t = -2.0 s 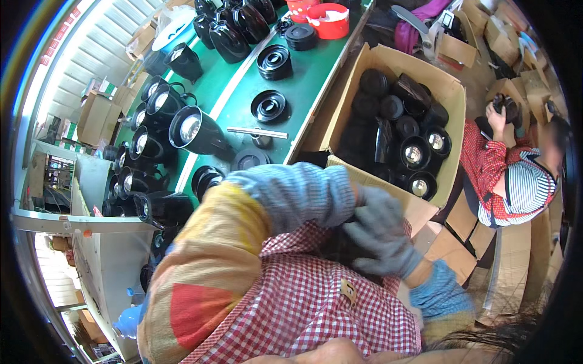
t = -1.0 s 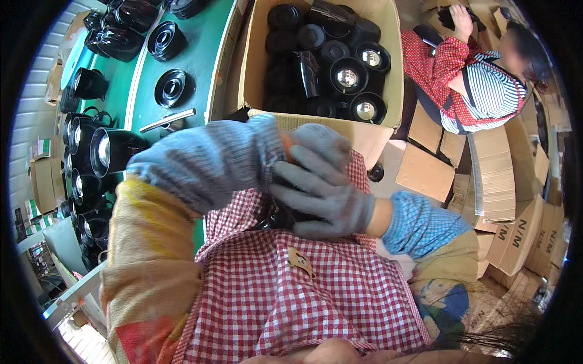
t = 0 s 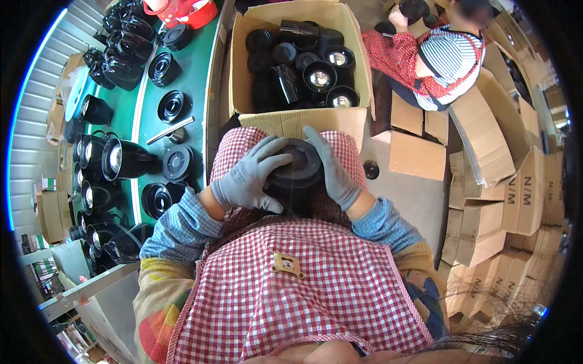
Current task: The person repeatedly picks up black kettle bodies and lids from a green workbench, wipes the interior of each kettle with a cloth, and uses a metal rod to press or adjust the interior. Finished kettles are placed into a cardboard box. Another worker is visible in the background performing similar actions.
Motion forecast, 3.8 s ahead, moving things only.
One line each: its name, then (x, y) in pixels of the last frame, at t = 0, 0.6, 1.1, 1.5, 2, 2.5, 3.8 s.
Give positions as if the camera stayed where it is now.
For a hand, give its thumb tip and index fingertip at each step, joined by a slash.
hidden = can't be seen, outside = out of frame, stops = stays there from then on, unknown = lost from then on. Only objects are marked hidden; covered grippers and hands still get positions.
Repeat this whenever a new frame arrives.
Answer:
black kettle with base cap: (295, 177) (241, 166) (305, 195) (293, 180) (283, 171) stops
black kettle with open base: (129, 159) (129, 159) (129, 159) (129, 159) (129, 159) (124, 163) (318, 32)
black kettle with spout: (126, 244) (126, 244) (126, 244) (126, 244) (126, 244) (127, 246) (249, 51)
left hand: (279, 205)/(286, 152) (194, 161)/(221, 148) (292, 216)/(300, 183) (130, 183)/(119, 177) (130, 266)/(128, 274) (140, 259)/(142, 257) (256, 66)/(253, 69)
right hand: (317, 153)/(307, 129) (278, 223)/(296, 134) (300, 174)/(296, 138) (296, 158)/(287, 137) (149, 173)/(125, 162) (137, 167)/(133, 163) (314, 45)/(316, 42)

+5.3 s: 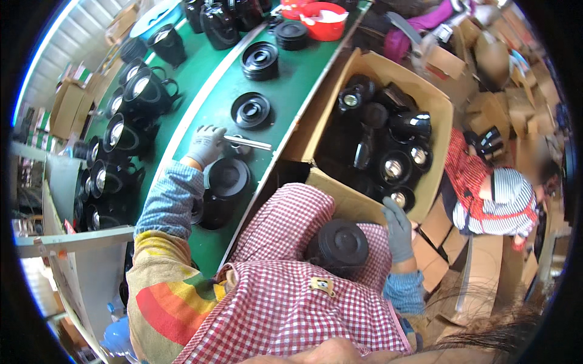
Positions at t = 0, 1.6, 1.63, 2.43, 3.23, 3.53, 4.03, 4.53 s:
black kettle with base cap: (338, 248) (338, 248) (338, 248) (338, 248) (338, 248) (338, 248) (322, 240) (186, 82)
metal T-handle wrench: (242, 143) (349, 234) (348, 228) (357, 232) (365, 242) (396, 191) (414, 210) (260, 142)
left hand: (222, 144)/(224, 132) (351, 217)/(342, 214) (355, 218)/(345, 216) (374, 298)/(371, 286) (338, 268)/(322, 262) (289, 241)/(305, 231) (281, 253)/(287, 244) (180, 98)/(185, 97)
right hand: (388, 212)/(386, 201) (344, 270)/(342, 230) (341, 272)/(336, 230) (373, 215)/(341, 209) (354, 250)/(369, 245) (400, 206)/(394, 208) (402, 227)/(400, 223) (281, 154)/(281, 143)

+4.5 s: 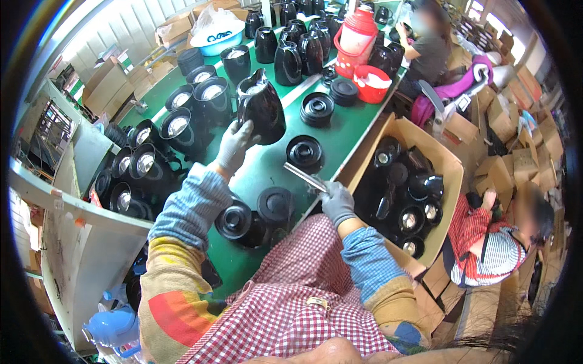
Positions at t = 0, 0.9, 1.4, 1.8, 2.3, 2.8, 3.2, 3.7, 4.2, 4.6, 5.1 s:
black kettle with base cap: (261, 109) (268, 70) stops
black kettle with steel liner: (237, 66) (240, 62) (235, 46) (322, 53) (377, 276) (354, 290) (358, 291) (356, 297) stops
round black lid: (304, 152) (304, 152) (304, 152) (304, 152) (304, 152) (304, 152) (303, 148) (303, 138) (394, 280) (379, 298) (391, 294)
left hand: (251, 122)/(253, 122) (239, 54)/(234, 48) (229, 48)/(236, 39) (285, 60)/(291, 46) (357, 258)/(372, 256) (365, 272)/(377, 271) (312, 154)/(309, 145) (293, 132)/(294, 124) (388, 263)/(396, 262) (382, 278)/(384, 283) (376, 301)/(396, 282)
right hand: (322, 194)/(323, 185) (338, 162)/(341, 151) (331, 166)/(338, 151) (372, 175)/(378, 161) (416, 282)/(408, 254) (382, 303)/(389, 296) (364, 298)/(374, 290) (412, 261)/(416, 249) (410, 283)/(396, 271) (388, 297)/(382, 296) (414, 275)/(403, 272)

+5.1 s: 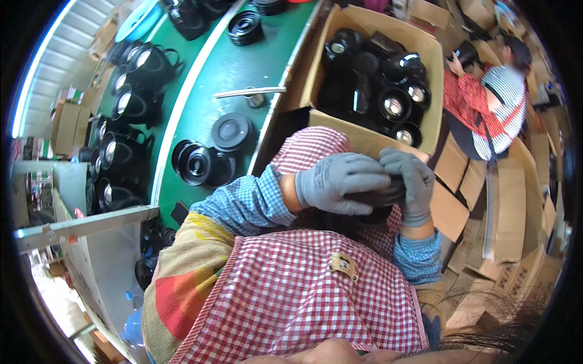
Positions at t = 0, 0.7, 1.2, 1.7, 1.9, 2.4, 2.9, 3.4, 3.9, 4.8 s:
black kettle with steel liner: (351, 217) (360, 199) (360, 193) (353, 205) stops
round black lid: (375, 191) (197, 118) stops
round black lid: (244, 25) (244, 25) (242, 30) (322, 66) (389, 149) (372, 201) (369, 196) (368, 194) (372, 187) (366, 191)
left hand: (362, 206)/(380, 174) (192, 85)/(185, 87) (221, 34)/(219, 40) (291, 49)/(297, 31) (371, 141)/(384, 113) (370, 174)/(378, 180) (363, 179)/(373, 180) (358, 181)/(373, 176) (377, 157)/(377, 148) (393, 185)/(395, 183)
right hand: (406, 162)/(390, 161) (383, 155)/(372, 151) (386, 153)/(376, 148) (414, 124)/(398, 104) (399, 154)/(396, 131) (385, 198)/(381, 198) (377, 193)/(380, 198) (379, 188)/(375, 174) (332, 224)/(336, 171) (361, 209)/(354, 178)

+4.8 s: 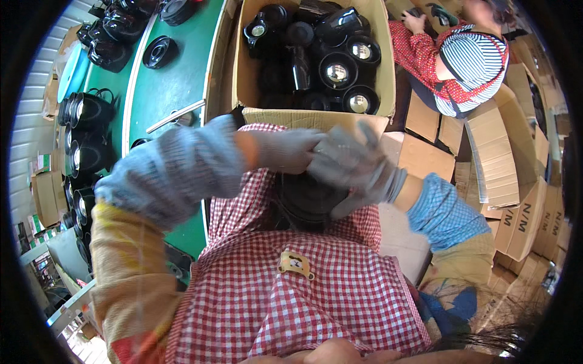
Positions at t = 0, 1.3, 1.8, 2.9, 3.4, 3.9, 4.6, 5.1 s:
metal T-handle wrench: (179, 116) (179, 116) (179, 116) (314, 167) (321, 176) (320, 171) (307, 151) (319, 156)
round black lid: (312, 189) hidden hidden (301, 167) stops
left hand: (343, 171)/(348, 166) (332, 172)/(333, 165) (342, 161)/(337, 154) (292, 183)/(290, 165) (311, 185)/(301, 178) (305, 109)/(313, 97) (355, 231)/(349, 216) (262, 167)/(270, 175)
right hand: (311, 210)/(295, 178) (292, 224)/(264, 205) (275, 224)/(248, 206) (336, 169)/(319, 146) (341, 181)/(323, 154) (343, 162)/(293, 117) (301, 119)/(285, 138) (335, 183)/(342, 162)

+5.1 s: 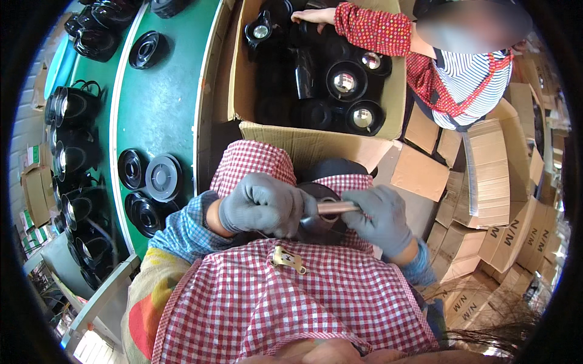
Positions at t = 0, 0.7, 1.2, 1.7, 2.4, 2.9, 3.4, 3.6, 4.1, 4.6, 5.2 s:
metal T-handle wrench: (330, 208) (322, 215) (322, 187) (370, 152) (159, 103) (156, 115) stops
black kettle with steel liner: (319, 223) (319, 223) (319, 223) (271, 191) (86, 106) (104, 44) (95, 38) stops
black kettle with steel liner: (77, 106) (77, 106) (77, 106) (77, 106) (77, 106) (77, 106) (77, 106) (77, 106) (70, 96) (247, 181) (306, 215)
left hand: (273, 229)/(280, 234) (301, 217)/(289, 208) (291, 181)/(294, 159) (235, 215)/(235, 208) (94, 130)/(96, 124) (106, 47)/(110, 50) (103, 39)/(101, 46) (105, 43)/(97, 45) (70, 104)/(66, 90) (203, 204)/(197, 197) (271, 197)/(297, 186)
right hand: (339, 221)/(348, 199) (333, 222)/(337, 204) (343, 195)/(347, 195) (373, 161)/(369, 167) (171, 113)/(191, 104) (205, 82)/(205, 59) (208, 89)/(203, 66) (209, 89)/(205, 66) (206, 87)/(205, 63) (334, 138)/(313, 94) (352, 216)/(342, 194)

